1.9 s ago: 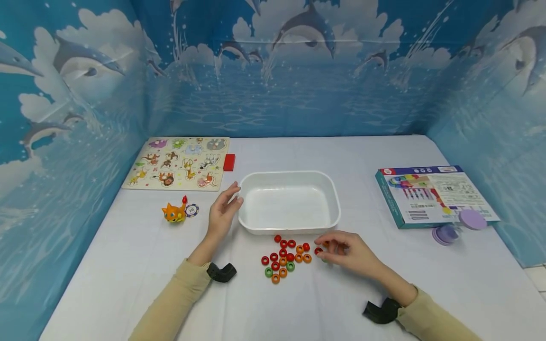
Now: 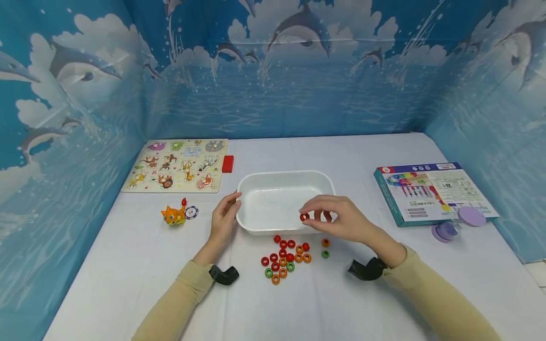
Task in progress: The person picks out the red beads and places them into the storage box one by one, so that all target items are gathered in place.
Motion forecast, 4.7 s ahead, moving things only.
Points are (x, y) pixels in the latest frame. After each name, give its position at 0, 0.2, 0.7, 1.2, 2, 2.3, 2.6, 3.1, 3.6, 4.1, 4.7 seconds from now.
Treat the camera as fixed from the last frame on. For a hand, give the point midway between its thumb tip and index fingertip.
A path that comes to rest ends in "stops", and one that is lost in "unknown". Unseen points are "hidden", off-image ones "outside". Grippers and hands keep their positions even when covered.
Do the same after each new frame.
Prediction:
red bead: (305, 217) (281, 195) (254, 191) (255, 198) stops
red bead: (305, 246) (305, 246) (305, 246) (305, 246) (305, 246) (305, 246) (305, 246) (306, 247) (306, 247) (309, 248) (278, 188)
right hand: (312, 220) (289, 198) (260, 190) (262, 199) (291, 190) (315, 233) (317, 247) (315, 247) (314, 249) (318, 250) (284, 192)

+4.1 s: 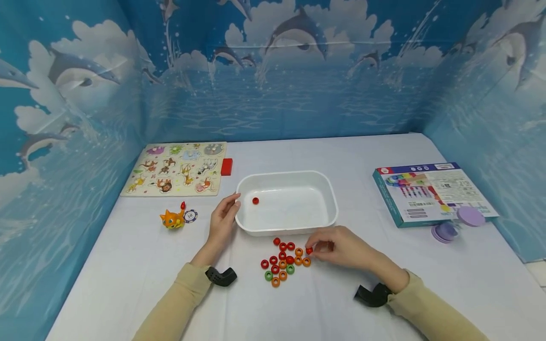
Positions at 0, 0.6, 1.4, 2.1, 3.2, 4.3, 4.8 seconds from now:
red bead: (309, 250) (276, 191) (262, 197) stops
red bead: (291, 246) (291, 246) (291, 246) (291, 246) (290, 245) (288, 247) (265, 188)
right hand: (317, 252) (283, 195) (268, 198) (279, 197) (297, 244) (295, 249) (272, 190)

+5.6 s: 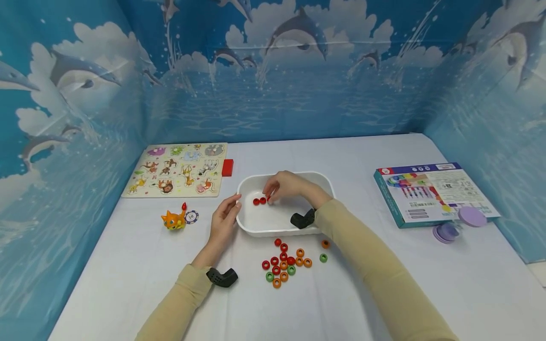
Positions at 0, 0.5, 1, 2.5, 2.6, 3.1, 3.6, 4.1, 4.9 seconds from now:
red bead: (284, 247) (284, 247) (284, 247) (284, 247) (285, 247) (281, 218) (269, 186) (275, 198) (276, 199)
right hand: (275, 198) (275, 194) (286, 216) (291, 247) (291, 248) (288, 220) (277, 185) (283, 198) (287, 193)

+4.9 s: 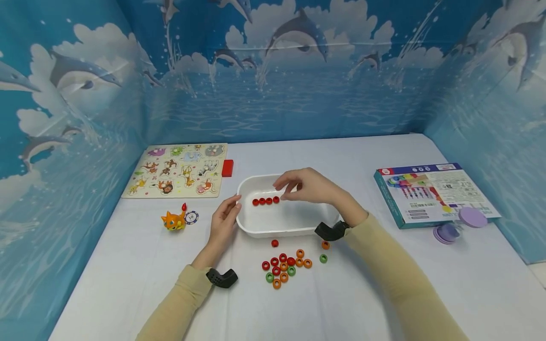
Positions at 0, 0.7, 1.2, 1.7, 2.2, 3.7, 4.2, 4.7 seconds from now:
red bead: (291, 261) (291, 261) (291, 259) (291, 257) (289, 209) (283, 199) stops
right hand: (287, 194) (297, 257) (297, 260) (298, 260) (297, 211) (288, 192) (289, 245) (282, 251)

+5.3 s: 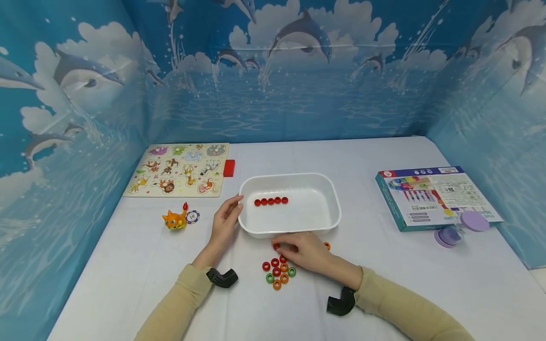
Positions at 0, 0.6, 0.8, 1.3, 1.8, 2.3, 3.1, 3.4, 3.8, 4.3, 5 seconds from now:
red bead: (276, 246) (275, 251) (273, 239) (257, 201) (260, 213) stops
red bead: (282, 260) (282, 260) (282, 260) (282, 260) (282, 260) (282, 260) (282, 260) (284, 258) (285, 258) (280, 212) (267, 208)
right hand: (283, 247) (282, 251) (280, 241) (265, 201) (265, 212) (271, 194) (293, 260) (292, 259) (292, 261) (287, 215) (273, 207)

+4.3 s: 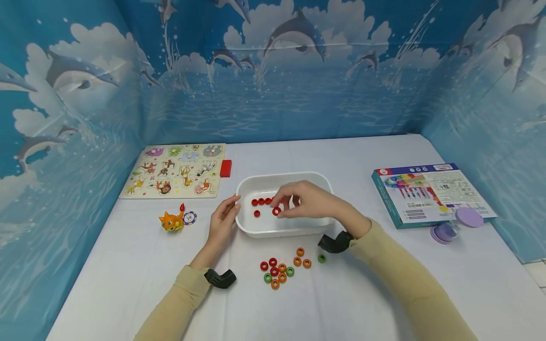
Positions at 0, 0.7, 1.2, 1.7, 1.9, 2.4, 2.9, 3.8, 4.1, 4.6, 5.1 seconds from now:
red bead: (276, 211) (263, 207) (265, 212) stops
red bead: (272, 261) (272, 261) (272, 261) (272, 261) (272, 261) (272, 261) (272, 261) (278, 258) (279, 230) (270, 200) (272, 210)
right hand: (284, 214) (270, 206) (272, 210) (277, 218) (282, 241) (278, 259) (278, 262) (284, 260) (288, 230) (278, 198) (278, 209)

